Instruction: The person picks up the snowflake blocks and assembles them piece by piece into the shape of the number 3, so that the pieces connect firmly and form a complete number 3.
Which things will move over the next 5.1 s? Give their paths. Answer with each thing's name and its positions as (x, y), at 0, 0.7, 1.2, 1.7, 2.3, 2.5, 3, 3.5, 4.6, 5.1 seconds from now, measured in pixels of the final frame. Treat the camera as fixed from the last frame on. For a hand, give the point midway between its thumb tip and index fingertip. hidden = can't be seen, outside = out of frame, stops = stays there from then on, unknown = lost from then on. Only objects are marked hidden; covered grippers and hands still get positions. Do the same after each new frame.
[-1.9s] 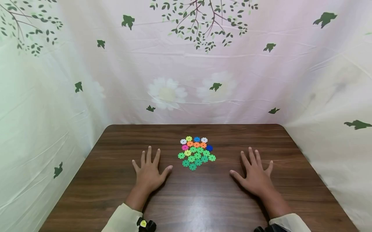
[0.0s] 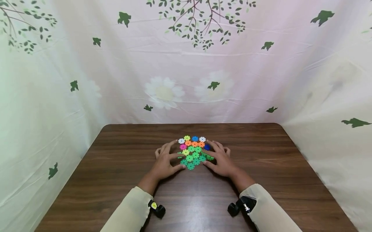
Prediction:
dark green snowflake block: (184, 162) (184, 162) (184, 162) (183, 163) (183, 162) (183, 163) (183, 163) (183, 163) (190, 157) (192, 156)

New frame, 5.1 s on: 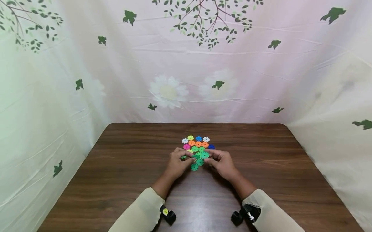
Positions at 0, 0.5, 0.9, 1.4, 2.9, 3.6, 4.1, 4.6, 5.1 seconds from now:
dark green snowflake block: (205, 155) (204, 156) (203, 157) (203, 157) (195, 156) (194, 155) (194, 156) (196, 158) (197, 161)
right hand: (207, 156) (206, 158) (205, 159) (205, 158) (204, 165) (204, 167) (204, 165) stops

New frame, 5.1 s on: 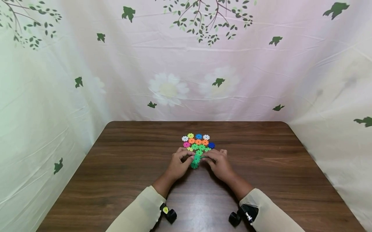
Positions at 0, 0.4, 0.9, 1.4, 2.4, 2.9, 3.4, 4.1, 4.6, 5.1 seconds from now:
dark green snowflake block: (203, 157) (202, 159) (201, 158) (200, 160) (200, 159) (200, 159) (199, 164) (197, 162) (195, 162) (193, 157)
left hand: (198, 157) (198, 158) (200, 158) (199, 159) (201, 163) (201, 163) (200, 167) (196, 165) (198, 164) (194, 157)

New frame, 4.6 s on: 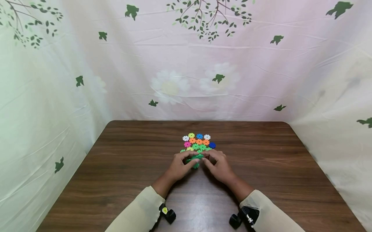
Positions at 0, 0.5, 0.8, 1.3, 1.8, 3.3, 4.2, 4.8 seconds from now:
dark green snowflake block: (199, 157) (197, 152) (197, 148) (197, 146) (196, 147) (197, 148) (199, 149) hidden
dark green snowflake block: (196, 166) (196, 166) (197, 159) (198, 158) (199, 158) (204, 147) stops
left hand: (202, 159) (198, 152) (197, 148) (197, 146) (197, 146) (198, 148) stops
right hand: (204, 158) (202, 156) (201, 159) (200, 160) (202, 160) (207, 147) stops

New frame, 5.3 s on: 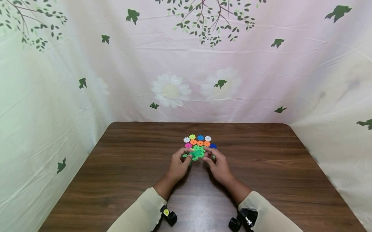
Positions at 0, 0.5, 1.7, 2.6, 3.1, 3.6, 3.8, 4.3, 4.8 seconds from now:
light green snowflake block: hidden (216, 156) (216, 156) (210, 152) (208, 151) (205, 152) (204, 153) stops
left hand: (195, 155) (194, 153) (198, 153) (199, 155) (200, 156) (201, 156) stops
right hand: (206, 154) (211, 155) (217, 157) (210, 156) (209, 157) (208, 157) (208, 158) stops

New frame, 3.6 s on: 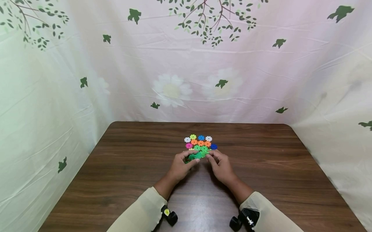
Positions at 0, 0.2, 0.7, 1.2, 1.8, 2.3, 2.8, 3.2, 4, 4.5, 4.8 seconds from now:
light green snowflake block: (205, 153) (205, 154) (203, 155) (202, 155) (200, 152) (196, 149) (195, 149) (194, 148) (195, 148) stops
left hand: (202, 157) (202, 157) (203, 159) (203, 159) (200, 153) (197, 150) (197, 151) (196, 149) (197, 150) stops
right hand: (209, 158) (208, 158) (208, 160) (207, 161) (207, 156) (210, 154) (211, 152) (211, 152) (211, 153) (208, 150) (208, 149)

